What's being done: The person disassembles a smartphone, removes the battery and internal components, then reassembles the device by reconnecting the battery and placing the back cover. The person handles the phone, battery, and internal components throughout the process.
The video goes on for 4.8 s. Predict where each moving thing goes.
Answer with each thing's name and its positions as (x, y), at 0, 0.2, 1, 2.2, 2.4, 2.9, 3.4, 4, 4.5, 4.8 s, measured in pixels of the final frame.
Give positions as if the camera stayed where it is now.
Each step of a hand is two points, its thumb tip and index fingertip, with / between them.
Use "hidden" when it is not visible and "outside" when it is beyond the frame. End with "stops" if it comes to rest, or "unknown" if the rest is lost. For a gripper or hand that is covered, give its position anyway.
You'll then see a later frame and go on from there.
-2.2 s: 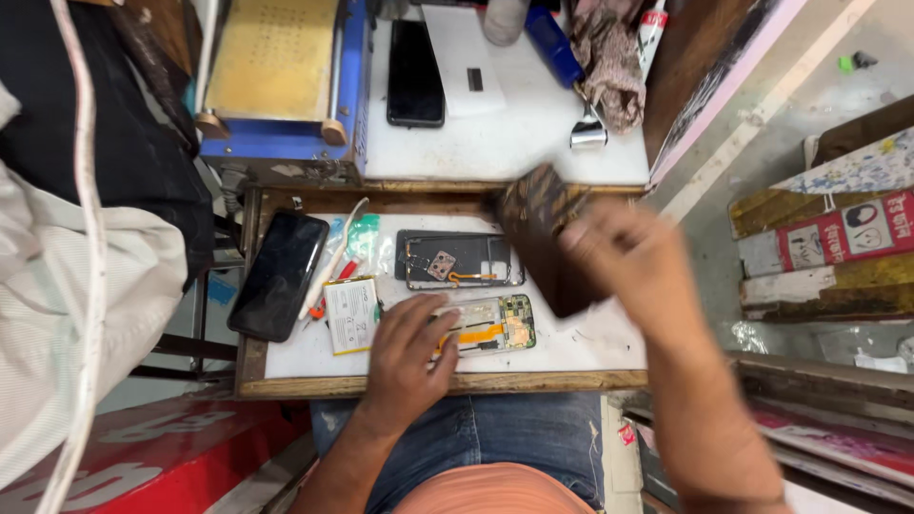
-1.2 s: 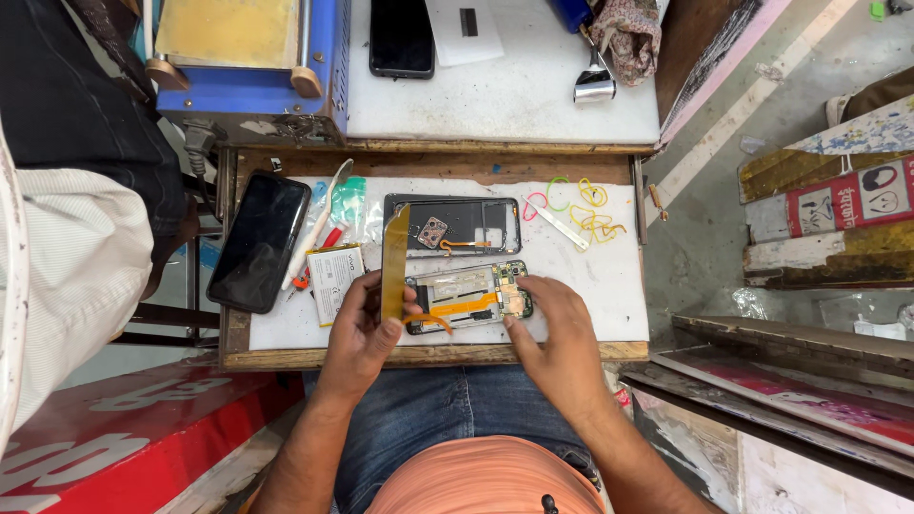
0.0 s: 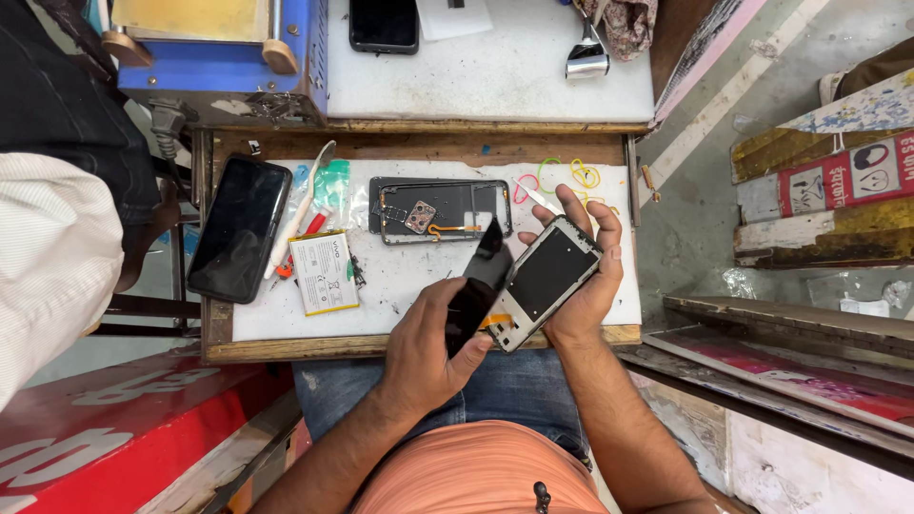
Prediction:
black phone display panel: (478, 286) (482, 291) (492, 296) (516, 284) (511, 286) (502, 270) hidden hidden hidden hidden
phone chassis with circuit board and orange flex cable: (541, 283) (543, 283) (549, 269) hidden hidden hidden (520, 271) (499, 291) stops
left hand: (486, 338)/(456, 281) (491, 343)/(454, 282) (497, 352)/(465, 288) (516, 347)/(490, 274) (514, 347)/(493, 276) (455, 297)/(448, 278) (485, 349)/(492, 319) (487, 276)/(487, 254) stops
right hand: (614, 241)/(588, 202) (621, 241)/(583, 207) (622, 236)/(601, 204) (585, 289)/(600, 208) (574, 289)/(579, 210) (557, 257)/(550, 233) (586, 236)/(540, 201) (558, 243)/(495, 217) unknown

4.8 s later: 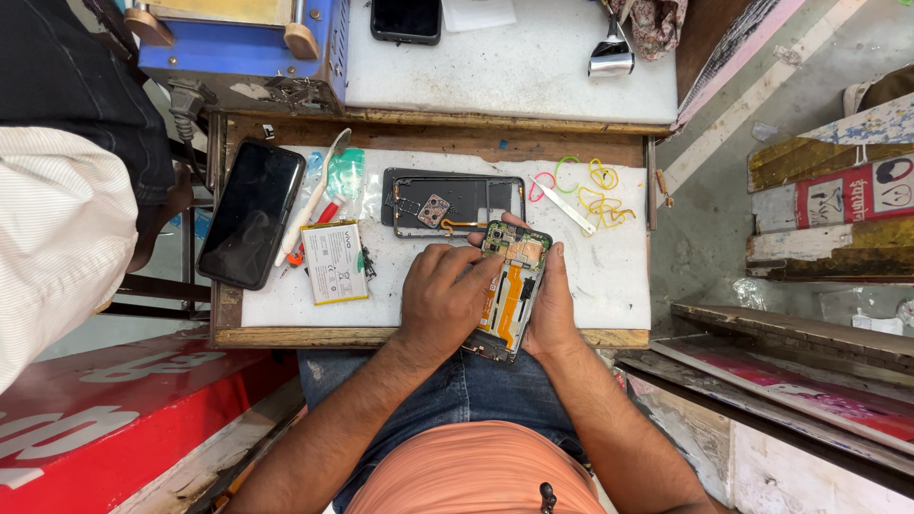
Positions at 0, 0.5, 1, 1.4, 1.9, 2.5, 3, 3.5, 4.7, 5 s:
white phone battery with yellow edges: (336, 261) (336, 261) (336, 261) (336, 261) (336, 255) (391, 281) (477, 280) (485, 283) (502, 307) (504, 302)
left hand: (489, 275)/(496, 254) (487, 282)/(500, 258) (496, 281)/(500, 256) (481, 278)/(497, 251) (375, 283)/(350, 237) (383, 281)/(374, 242) (465, 280)/(465, 240) (471, 278)/(464, 252) (491, 301)/(505, 263) (496, 301)/(481, 254)
right hand: (567, 243)/(503, 216) (567, 244)/(505, 218) (562, 239)/(505, 218) (560, 235)/(512, 211) (572, 240)/(529, 206) (570, 243)/(524, 211) (569, 244)/(523, 215) (572, 245)/(525, 216) (567, 244)/(514, 221) (568, 249)/(515, 220)

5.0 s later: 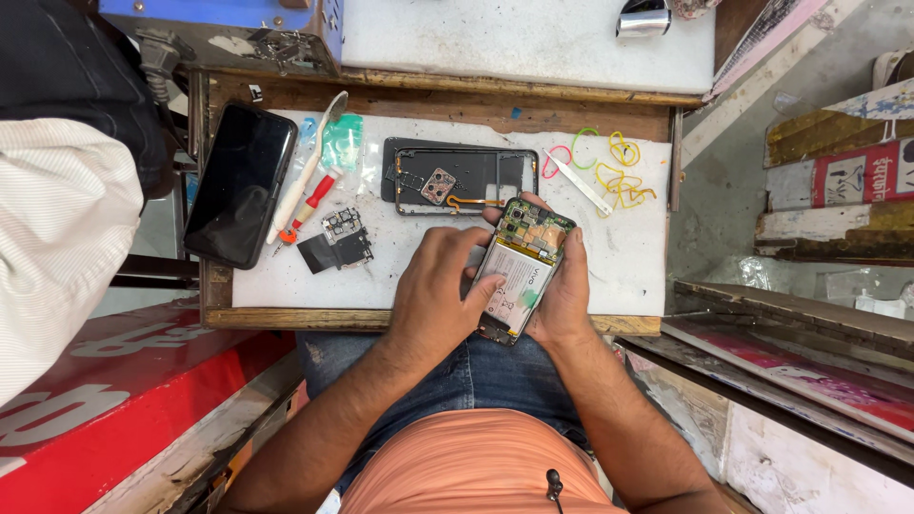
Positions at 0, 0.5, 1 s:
phone chassis with circuit board and orange flex cable: (520, 268) (495, 263) (493, 262)
white phone battery with yellow edges: (511, 286) (488, 281) (487, 279)
left hand: (501, 281)/(487, 231) (481, 271)/(481, 250) (479, 267)/(477, 258)
right hand: (579, 228)/(523, 195) (525, 248)/(506, 216) (517, 247)/(509, 216)

